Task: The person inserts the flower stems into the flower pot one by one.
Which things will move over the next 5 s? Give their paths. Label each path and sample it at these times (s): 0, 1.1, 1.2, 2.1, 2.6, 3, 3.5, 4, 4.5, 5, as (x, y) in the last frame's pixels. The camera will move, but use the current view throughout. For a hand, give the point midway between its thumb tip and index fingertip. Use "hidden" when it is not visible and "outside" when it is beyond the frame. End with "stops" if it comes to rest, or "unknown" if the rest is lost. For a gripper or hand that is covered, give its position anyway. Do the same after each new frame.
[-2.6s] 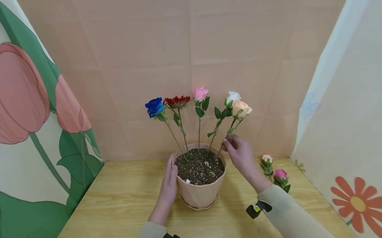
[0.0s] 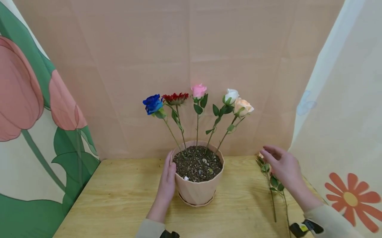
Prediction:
peach rose: (267, 174) (267, 174) (267, 174) (267, 174) (267, 174) (267, 174) (267, 174) (270, 174) (265, 172) (266, 165)
right hand: (269, 149) (285, 163) (286, 165) (279, 174) (277, 178) (277, 181) (278, 182) (275, 184) (275, 183) (276, 179)

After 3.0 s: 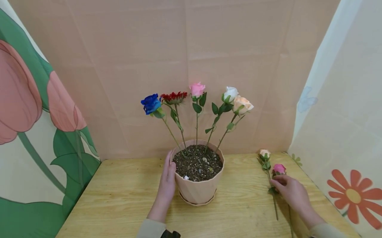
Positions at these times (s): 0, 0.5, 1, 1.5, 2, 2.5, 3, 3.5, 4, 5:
peach rose: (269, 173) (269, 173) (268, 173) (263, 171) (263, 164) (262, 157) (268, 149) (269, 143) (271, 137) (277, 121)
right hand: (279, 179) (279, 180) (277, 182) (277, 181) (277, 177) (277, 173) (275, 166) (274, 161) (275, 156) (276, 142)

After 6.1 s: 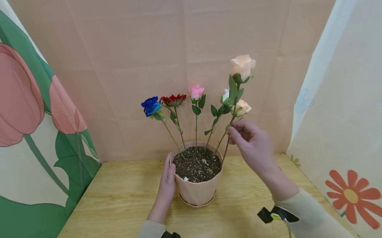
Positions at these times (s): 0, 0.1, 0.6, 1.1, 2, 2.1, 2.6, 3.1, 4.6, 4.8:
peach rose: (235, 107) (230, 107) (211, 111) (201, 115) (192, 125) stops
right hand: (236, 130) (232, 130) (215, 131) (205, 132) (199, 142) (199, 143) (198, 145) (197, 147) (210, 149) (218, 149)

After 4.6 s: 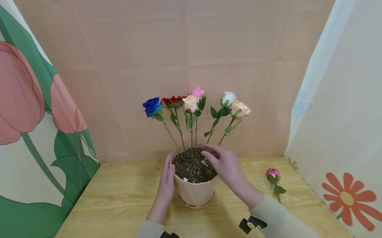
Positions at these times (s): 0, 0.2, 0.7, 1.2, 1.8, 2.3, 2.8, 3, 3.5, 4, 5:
right hand: (209, 150) (218, 150) (241, 153) (261, 155) (281, 166) (288, 175) (290, 183) (292, 186) (288, 196) (288, 204) (289, 204)

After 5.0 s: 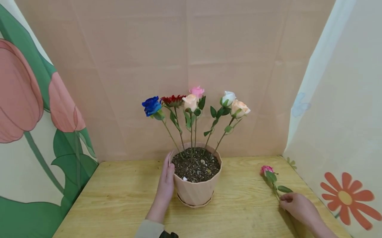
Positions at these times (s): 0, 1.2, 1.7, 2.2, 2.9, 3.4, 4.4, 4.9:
deep pink rose: (276, 192) (276, 160) (272, 145) (263, 131) (248, 117) (235, 115) (214, 123) (208, 126)
right hand: (287, 203) (282, 168) (278, 154) (266, 142) (250, 129) (238, 126) (218, 130) (213, 133)

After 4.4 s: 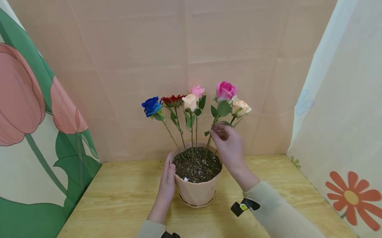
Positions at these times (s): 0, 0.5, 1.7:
deep pink rose: (214, 122) (209, 126) (204, 132)
right hand: (218, 129) (214, 133) (210, 140)

